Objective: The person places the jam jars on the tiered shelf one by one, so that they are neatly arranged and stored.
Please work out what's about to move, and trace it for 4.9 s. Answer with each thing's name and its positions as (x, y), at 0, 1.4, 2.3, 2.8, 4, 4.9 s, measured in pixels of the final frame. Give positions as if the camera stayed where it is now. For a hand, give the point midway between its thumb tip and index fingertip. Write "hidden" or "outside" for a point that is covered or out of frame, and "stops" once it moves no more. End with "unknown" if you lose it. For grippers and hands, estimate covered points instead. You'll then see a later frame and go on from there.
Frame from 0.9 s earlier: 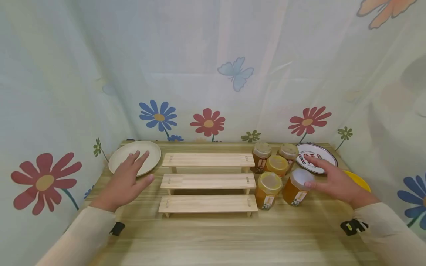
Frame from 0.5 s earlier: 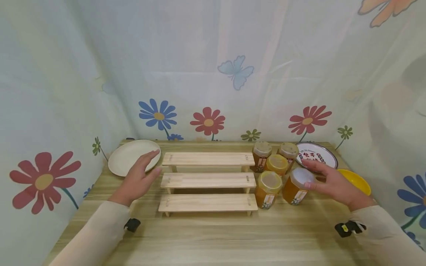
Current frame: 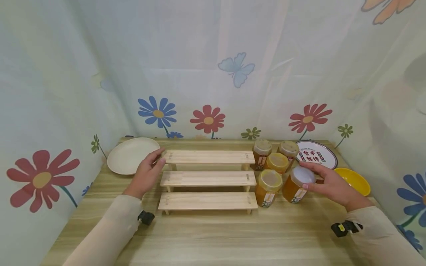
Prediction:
large honey jar with white lid: (298, 185) (298, 184) (305, 182) (310, 171) (278, 155) (258, 151)
right hand: (294, 172) (292, 172) (301, 169) (306, 157) (272, 138) (252, 136)

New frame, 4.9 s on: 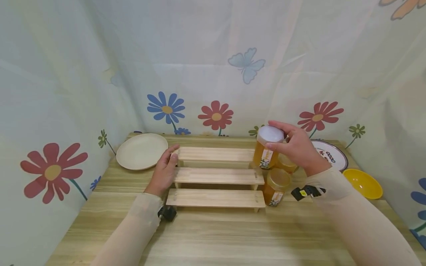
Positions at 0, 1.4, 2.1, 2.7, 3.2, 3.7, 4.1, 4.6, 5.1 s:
large honey jar with white lid: (268, 148) (260, 145) (255, 143) (247, 142) (240, 142) (234, 141) (227, 140) (219, 140) (209, 139)
right hand: (261, 132) (256, 132) (251, 130) (242, 129) (236, 128) (228, 128) (221, 128) (212, 126) (203, 126)

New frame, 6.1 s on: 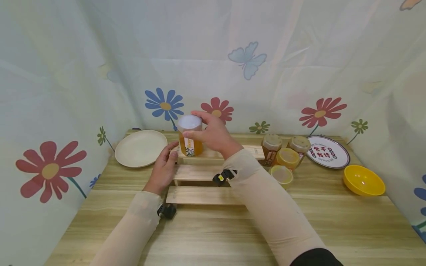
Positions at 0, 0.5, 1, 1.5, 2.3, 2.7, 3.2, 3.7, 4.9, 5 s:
large honey jar with yellow lid: (282, 177) (282, 177) (282, 177) (282, 177) (282, 177) (282, 177) (275, 181) stops
right hand: (184, 123) (184, 122) (212, 130) (255, 147) (274, 167) (274, 172) stops

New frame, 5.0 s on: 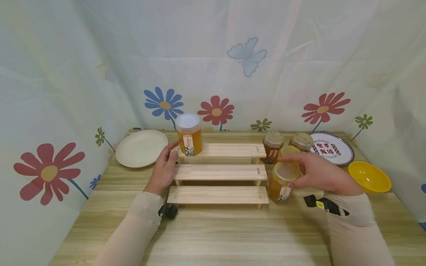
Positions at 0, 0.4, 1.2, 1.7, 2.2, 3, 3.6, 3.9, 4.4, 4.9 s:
large honey jar with yellow lid: (283, 182) (287, 173) (274, 152) (270, 149) (269, 149) (265, 144) (257, 140) (256, 140) (253, 138) (249, 136)
right hand: (276, 173) (282, 161) (275, 142) (272, 140) (271, 140) (264, 130) (256, 126) (254, 125) (250, 123) (247, 122)

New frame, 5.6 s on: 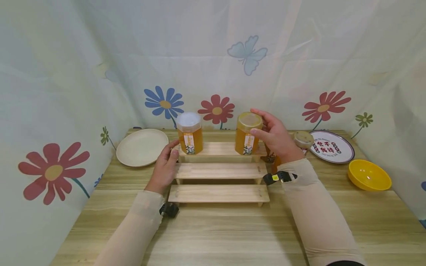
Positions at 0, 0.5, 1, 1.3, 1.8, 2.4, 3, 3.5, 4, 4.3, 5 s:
large honey jar with yellow lid: (277, 165) (277, 165) (277, 165) (277, 165) (277, 165) (287, 160) (288, 160) (288, 161) (291, 158) (290, 158) (274, 157)
right hand: (246, 120) (246, 119) (261, 130) (274, 139) (281, 146) (281, 152) (282, 154) (280, 155) (284, 154) (283, 156) (267, 153)

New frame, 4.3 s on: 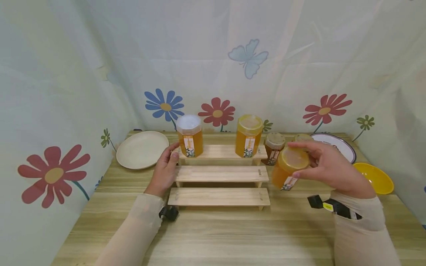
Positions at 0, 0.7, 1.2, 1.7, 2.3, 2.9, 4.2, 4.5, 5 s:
large honey jar with yellow lid: (289, 168) (273, 166) (270, 165) (264, 165) (254, 167) (248, 168) (228, 165) (224, 164) (221, 163)
right hand: (284, 159) (267, 157) (266, 153) (260, 153) (250, 154) (244, 155) (222, 151) (219, 150) (217, 149)

